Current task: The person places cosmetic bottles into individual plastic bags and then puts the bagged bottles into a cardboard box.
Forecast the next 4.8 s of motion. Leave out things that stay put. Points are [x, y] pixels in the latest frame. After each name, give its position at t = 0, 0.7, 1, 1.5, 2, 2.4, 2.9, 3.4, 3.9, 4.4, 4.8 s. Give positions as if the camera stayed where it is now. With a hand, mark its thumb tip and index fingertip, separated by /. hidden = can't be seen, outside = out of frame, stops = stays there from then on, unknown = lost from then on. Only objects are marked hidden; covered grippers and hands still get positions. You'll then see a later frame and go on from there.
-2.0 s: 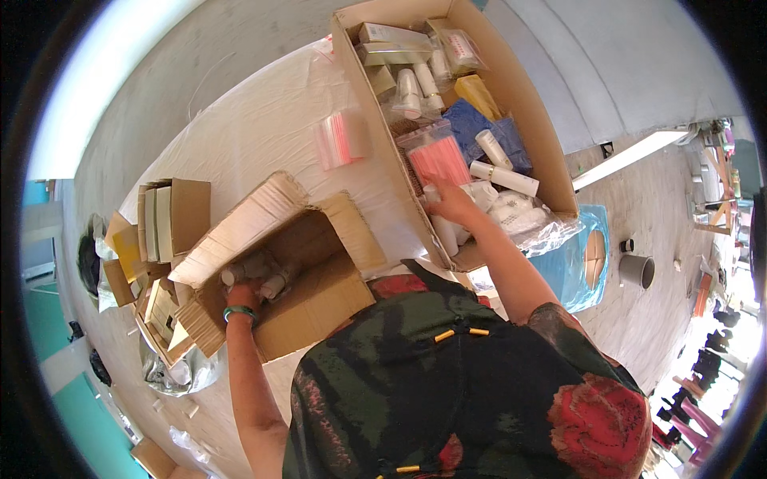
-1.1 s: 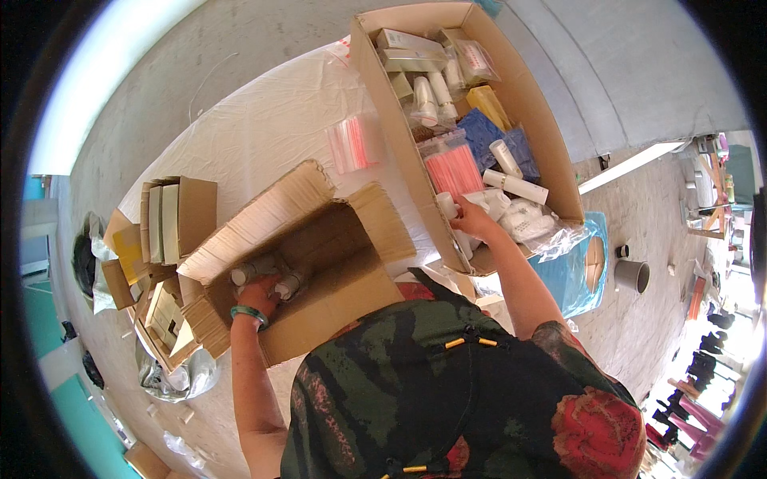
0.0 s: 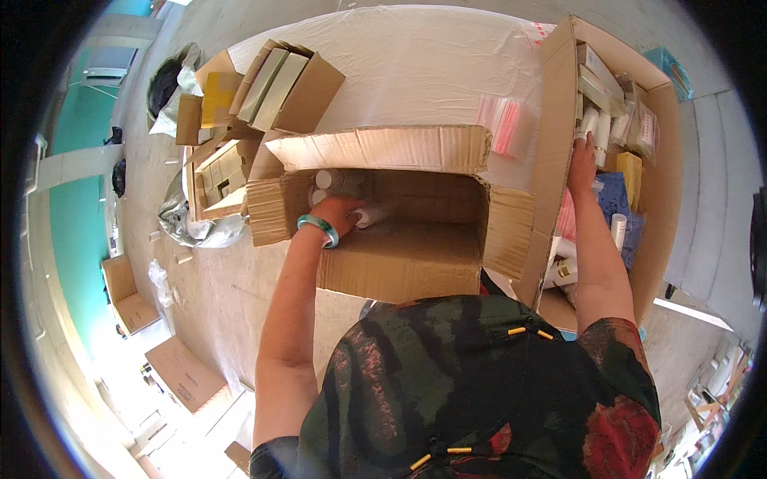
white bottle in clear zip bag: [587, 126] [589, 123] [603, 125] [629, 90] [366, 177] [350, 188] [318, 228] [327, 213] [343, 227] [311, 187] [342, 183]
left hand: [358, 214]/[363, 202] [358, 217]/[363, 203] [356, 214]/[362, 202] [348, 191]/[359, 177] [362, 219]/[363, 151] [367, 228]/[375, 162] [337, 214]/[360, 185] [266, 156]/[313, 121] [306, 170]/[348, 143] [238, 146]/[264, 129] [270, 142]/[289, 128]
right hand: [572, 151]/[575, 141] [571, 141]/[573, 132] [611, 143]/[619, 140] [689, 164]/[694, 145] [412, 161]/[409, 121] [395, 165]/[390, 87] [411, 130]/[412, 102] [402, 178]/[404, 181] [395, 154]/[390, 151] [418, 221]/[421, 158] [445, 168]/[418, 159]

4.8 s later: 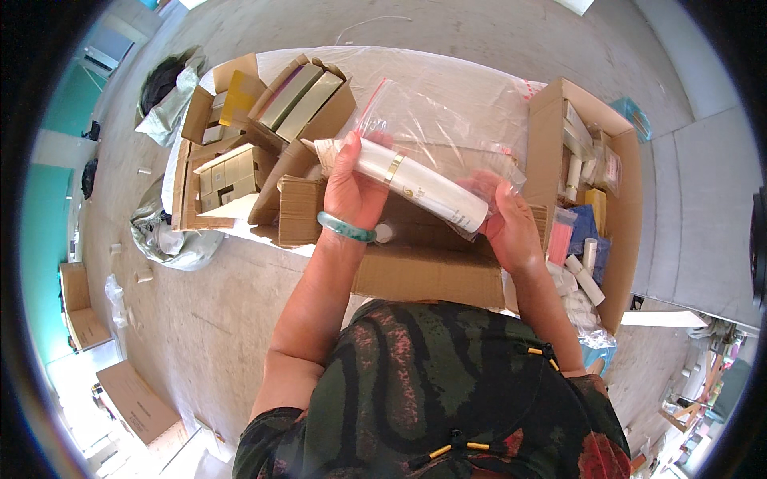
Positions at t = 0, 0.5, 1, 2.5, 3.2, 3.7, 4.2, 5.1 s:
white bottle in clear zip bag: [417, 186] [433, 193] [435, 190] [389, 193] [359, 200] [371, 208] [369, 211] [365, 217]
left hand: [349, 138]/[362, 132] [380, 163]/[392, 156] [368, 163]/[381, 167] [363, 197]/[356, 168] [365, 212]/[367, 198] [367, 214]/[372, 208] [371, 238]/[366, 212] [354, 236]/[356, 210]
right hand: [497, 184]/[470, 177] [496, 189]/[479, 183] [500, 202]/[488, 181] [439, 190]/[427, 194] [393, 245]/[391, 235] [396, 244]/[392, 234] [388, 247]/[384, 241] [590, 221]/[583, 208]

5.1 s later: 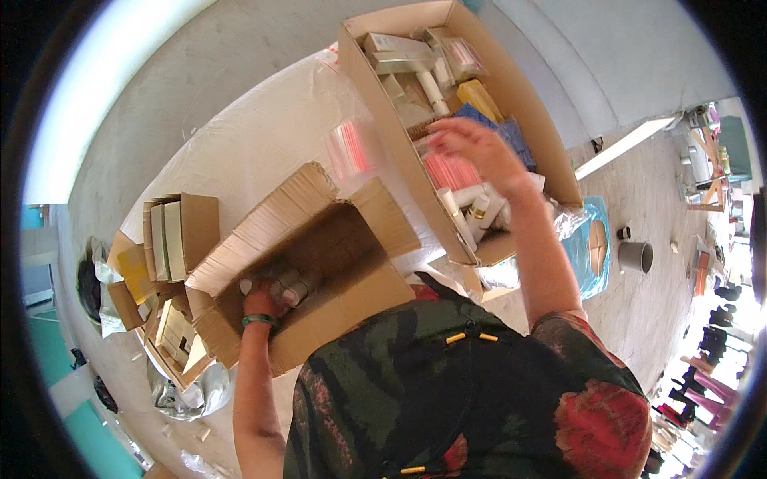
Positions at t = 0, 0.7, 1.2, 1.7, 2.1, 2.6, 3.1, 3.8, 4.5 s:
white bottle wrapped in clear bag: [469, 194] [469, 194] [469, 194] [469, 194] [479, 191] [462, 139] [418, 146] [311, 269] [307, 265]
left hand: [286, 302]/[273, 280] [282, 305]/[266, 281] [284, 311]/[269, 287] [281, 308]/[266, 284] [281, 306]/[266, 283] [283, 307]/[266, 284] [289, 300]/[272, 275] [299, 294]/[284, 273] [302, 292]/[288, 274]
right hand: [445, 139]/[433, 131] [475, 180]/[474, 171] [465, 158]/[463, 148] [484, 197]/[476, 186] [461, 208]/[452, 194] [465, 119]/[452, 123] [440, 98]/[393, 122] [300, 253]/[307, 262] [294, 257]/[301, 261]

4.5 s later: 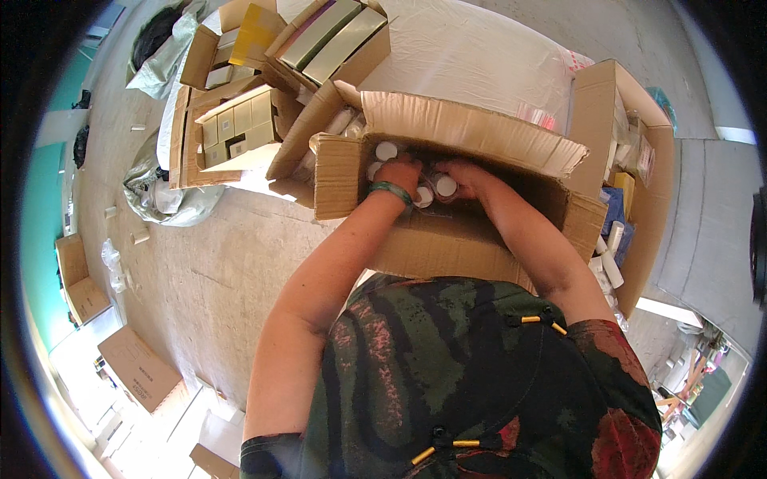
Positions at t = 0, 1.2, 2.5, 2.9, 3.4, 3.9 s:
white bottle wrapped in clear bag: [441, 182] [427, 176] [409, 174] stops
left hand: [413, 198]/[414, 172] [412, 187]/[414, 160] [404, 203]/[413, 182] [395, 199]/[410, 180] [407, 184]/[396, 176] [404, 178]/[392, 158]
right hand: [430, 163]/[428, 172] [426, 189]/[421, 171] [418, 191]/[412, 186] [415, 198]/[409, 183] [589, 223]/[575, 198] [599, 256]/[601, 246]

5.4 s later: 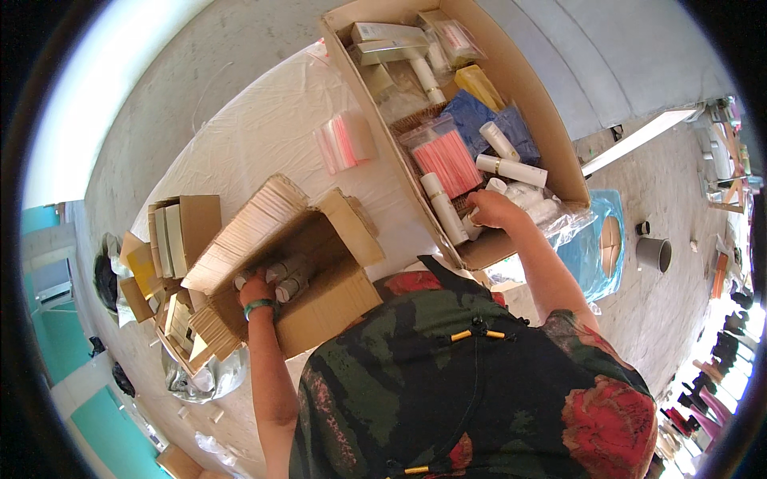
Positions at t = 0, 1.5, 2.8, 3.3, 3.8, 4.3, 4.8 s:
white bottle with gold collar: [473, 223] [468, 218] [458, 196] [465, 181] [457, 182] [420, 146] [229, 271]
right hand: [479, 220]/[470, 206] [432, 198]/[442, 186] [437, 165]/[443, 156] [458, 147]/[463, 137] [461, 147]/[461, 147] [469, 77]/[441, 74] [243, 264]/[232, 242]

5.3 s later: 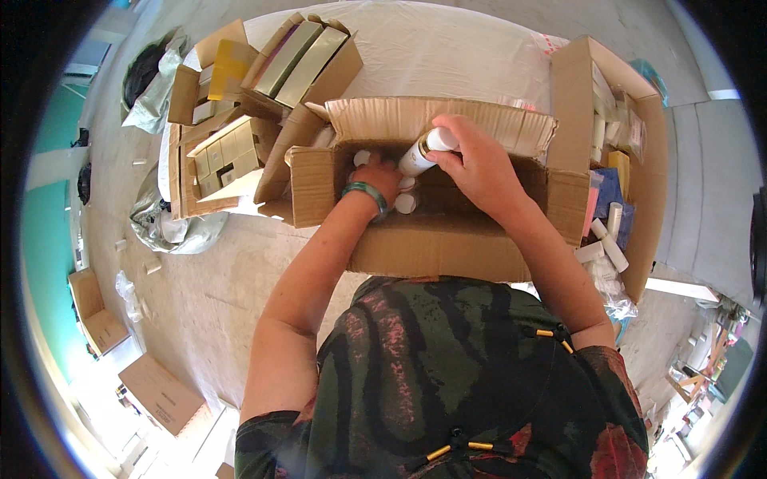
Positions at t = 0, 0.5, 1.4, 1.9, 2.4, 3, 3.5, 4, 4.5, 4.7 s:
white bottle with gold collar: [425, 151] [508, 158] [567, 210] [578, 202] [552, 208] [530, 193] [529, 192] [561, 188] [607, 195] [602, 187]
empty clear plastic bag: [583, 140] [583, 140] [583, 140] [583, 140] [583, 140] [583, 140] [562, 138] [622, 143] [641, 169] [644, 181]
left hand: [408, 187]/[394, 172] [397, 177]/[398, 160] [534, 243]/[539, 197] [587, 229]/[573, 205] [574, 233]/[544, 206] [553, 217]/[525, 195] [555, 217]/[522, 193] [580, 204]/[552, 188] [621, 206]/[604, 183] [620, 198]/[602, 168]
right hand: [436, 154]/[441, 127] [545, 160]/[555, 142] [597, 222]/[605, 187] [632, 195]/[630, 189] [586, 160]/[592, 151] [584, 135]/[585, 131] [562, 149]/[565, 145] [630, 162]/[630, 155] [646, 190]/[652, 183] [655, 201]/[660, 197]

